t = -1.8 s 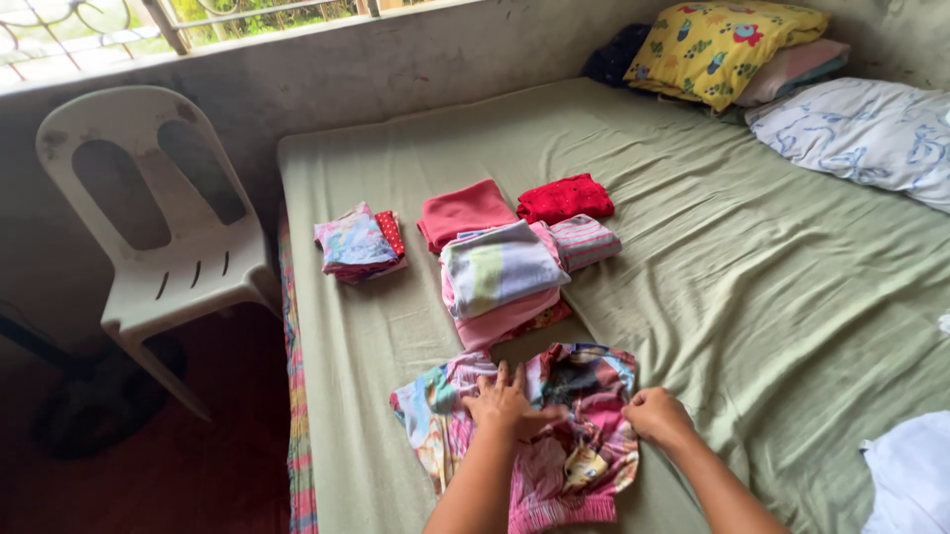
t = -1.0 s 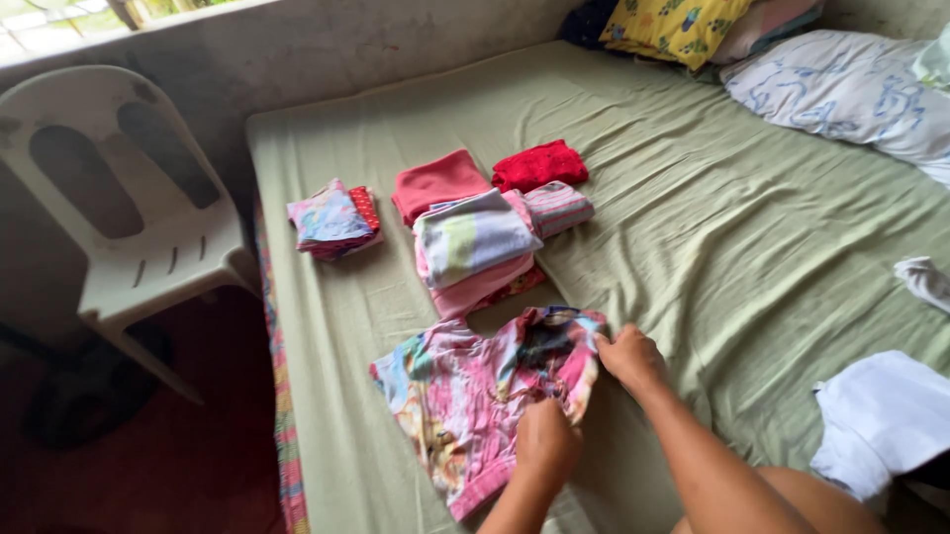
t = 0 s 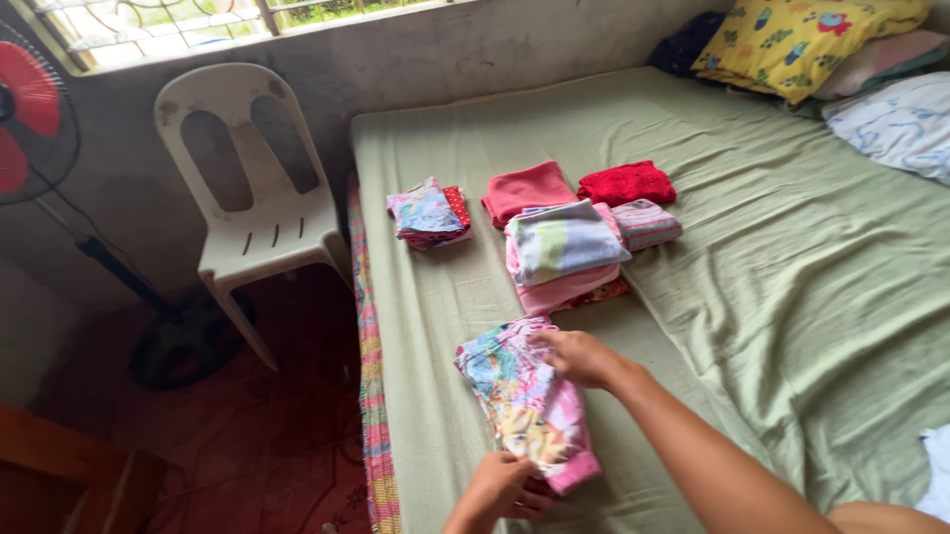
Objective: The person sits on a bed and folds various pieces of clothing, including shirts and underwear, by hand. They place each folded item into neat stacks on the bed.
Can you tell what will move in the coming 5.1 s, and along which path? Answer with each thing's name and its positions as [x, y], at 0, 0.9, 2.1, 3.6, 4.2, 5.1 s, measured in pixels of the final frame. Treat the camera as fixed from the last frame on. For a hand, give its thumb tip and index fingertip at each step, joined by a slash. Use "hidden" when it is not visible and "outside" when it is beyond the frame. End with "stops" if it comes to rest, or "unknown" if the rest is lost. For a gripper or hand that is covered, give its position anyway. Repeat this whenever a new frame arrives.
pink multicolored printed shorts: [527, 403] [536, 388] [546, 325] [420, 225] stops
white Barbie tank top: [938, 475] [938, 475] [938, 475] [938, 475] [938, 475] outside
left hand: [533, 464]/[543, 477] [528, 437]/[535, 417] [513, 336]/[512, 334] [510, 256]/[486, 214] [818, 395]/[817, 340] [943, 487]/[897, 451]
right hand: [546, 362]/[530, 342] [582, 402]/[570, 408] [530, 301]/[514, 301] [553, 237]/[562, 220] [912, 357]/[917, 340] outside

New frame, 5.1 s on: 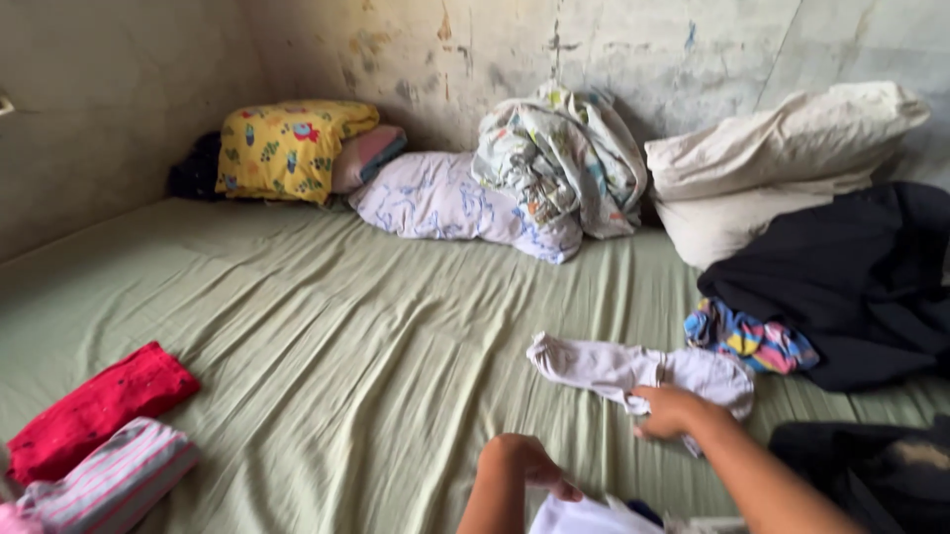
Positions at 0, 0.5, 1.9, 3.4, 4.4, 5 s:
white Barbie tank top: [586, 519] outside outside outside hidden outside
left hand: [571, 505]/[535, 480] [413, 498]/[409, 485] outside outside outside outside
right hand: [634, 438]/[631, 398] [495, 499]/[494, 482] outside outside outside outside

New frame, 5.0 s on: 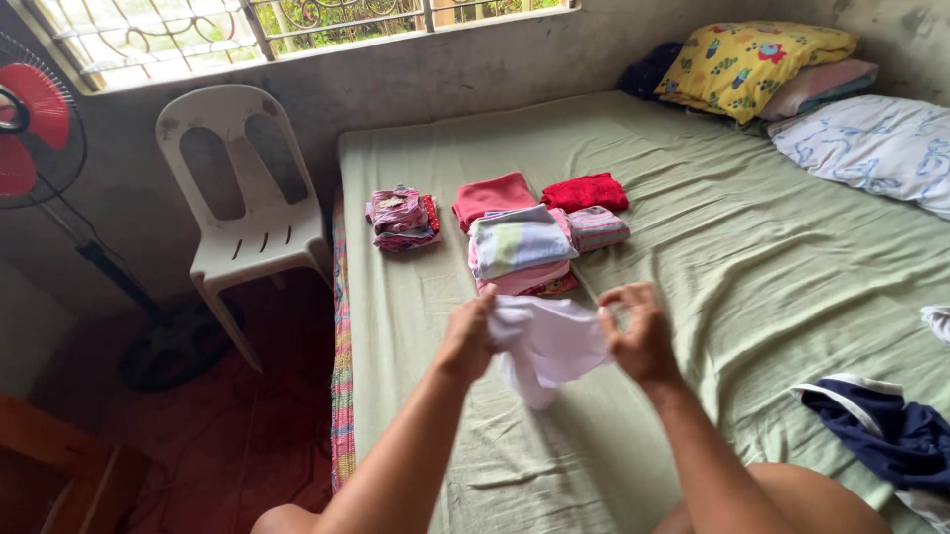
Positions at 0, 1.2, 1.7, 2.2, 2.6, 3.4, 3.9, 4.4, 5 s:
white Barbie tank top: [546, 341] [569, 292] [564, 303] [552, 319] [551, 313] [584, 333] [572, 353] [557, 314] [561, 309]
left hand: [494, 290]/[500, 301] [463, 289]/[473, 292] [442, 291]/[434, 295] [429, 288]/[421, 299] [460, 270]/[462, 279] [535, 344]/[526, 342] [507, 361]/[489, 344] [485, 328]/[469, 327] [475, 282]/[465, 287]
right hand: [602, 313]/[601, 310] [681, 259]/[668, 249] [695, 274]/[682, 275] [681, 291]/[675, 302] [640, 272]/[631, 277] [602, 356]/[599, 343] [668, 352]/[661, 337] [643, 318]/[648, 307] [671, 284]/[666, 284]

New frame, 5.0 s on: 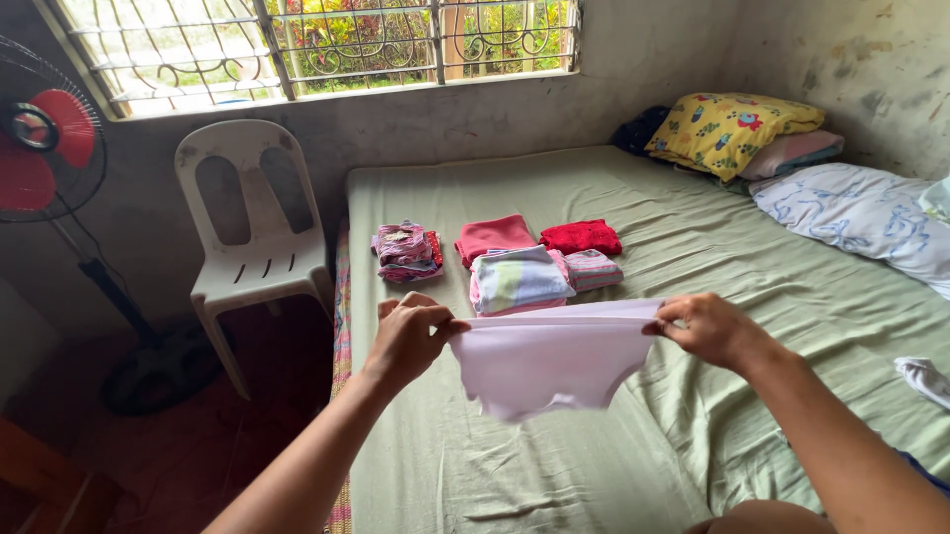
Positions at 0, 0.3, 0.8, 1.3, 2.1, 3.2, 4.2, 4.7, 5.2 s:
white Barbie tank top: [549, 356] [545, 351] [534, 380] [547, 439] [553, 437] [517, 418] [477, 181] [486, 216] [507, 205]
left hand: [468, 327]/[458, 331] [440, 316]/[439, 324] [454, 430]/[456, 411] [480, 476]/[466, 472] [531, 443]/[516, 396] [490, 426]/[467, 417] [449, 191]/[437, 188] [459, 229]/[461, 229] unknown
right hand: [655, 335]/[650, 336] [656, 304]/[642, 299] [654, 419]/[626, 413] [620, 439]/[632, 445] [624, 472]/[610, 446] [542, 435]/[563, 435] [518, 150]/[511, 158] [505, 178]/[509, 187] [502, 195]/[509, 194]

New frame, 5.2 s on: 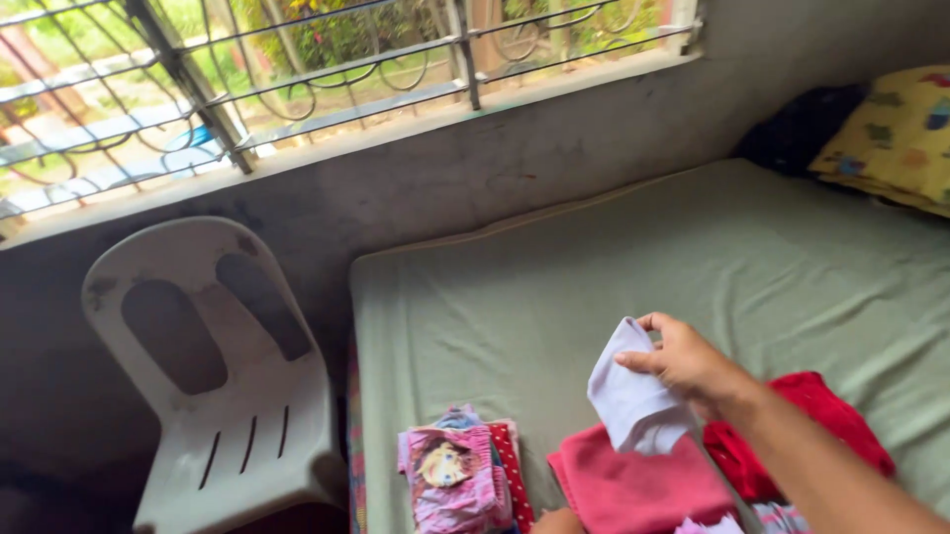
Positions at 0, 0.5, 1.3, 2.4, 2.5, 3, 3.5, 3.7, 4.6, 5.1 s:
white Barbie tank top: [635, 393] [421, 448] [444, 496] stops
right hand: [616, 357]/[621, 337] [460, 417]/[459, 403] [640, 487]/[630, 474] outside outside outside outside outside outside outside

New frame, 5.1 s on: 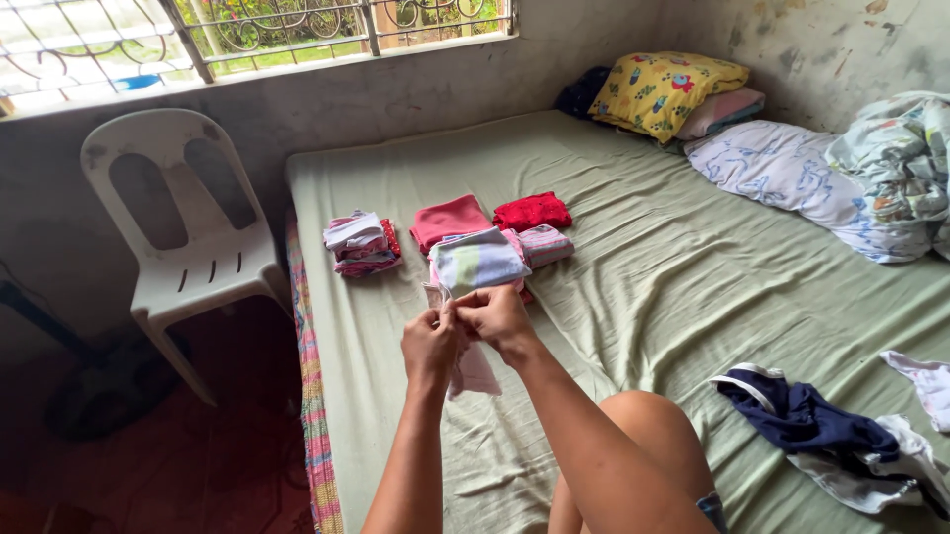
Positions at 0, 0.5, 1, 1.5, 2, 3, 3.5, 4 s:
small white bra top: [466, 353] [482, 301] [467, 328] [471, 399] [489, 375] [473, 346] [459, 382] [479, 360]
left hand: [447, 302]/[452, 317] [405, 308]/[408, 315] [345, 309]/[352, 316] [419, 375]/[408, 375] [437, 308]/[447, 298] [411, 315]/[425, 328] [436, 314]/[445, 320] [472, 323]/[472, 321]
right hand: [454, 305]/[451, 307] [513, 249]/[506, 239] [560, 285]/[549, 287] [499, 322]/[499, 324] [484, 318]/[492, 313] [507, 264]/[493, 272] [453, 337]/[452, 325] [474, 293]/[467, 300]

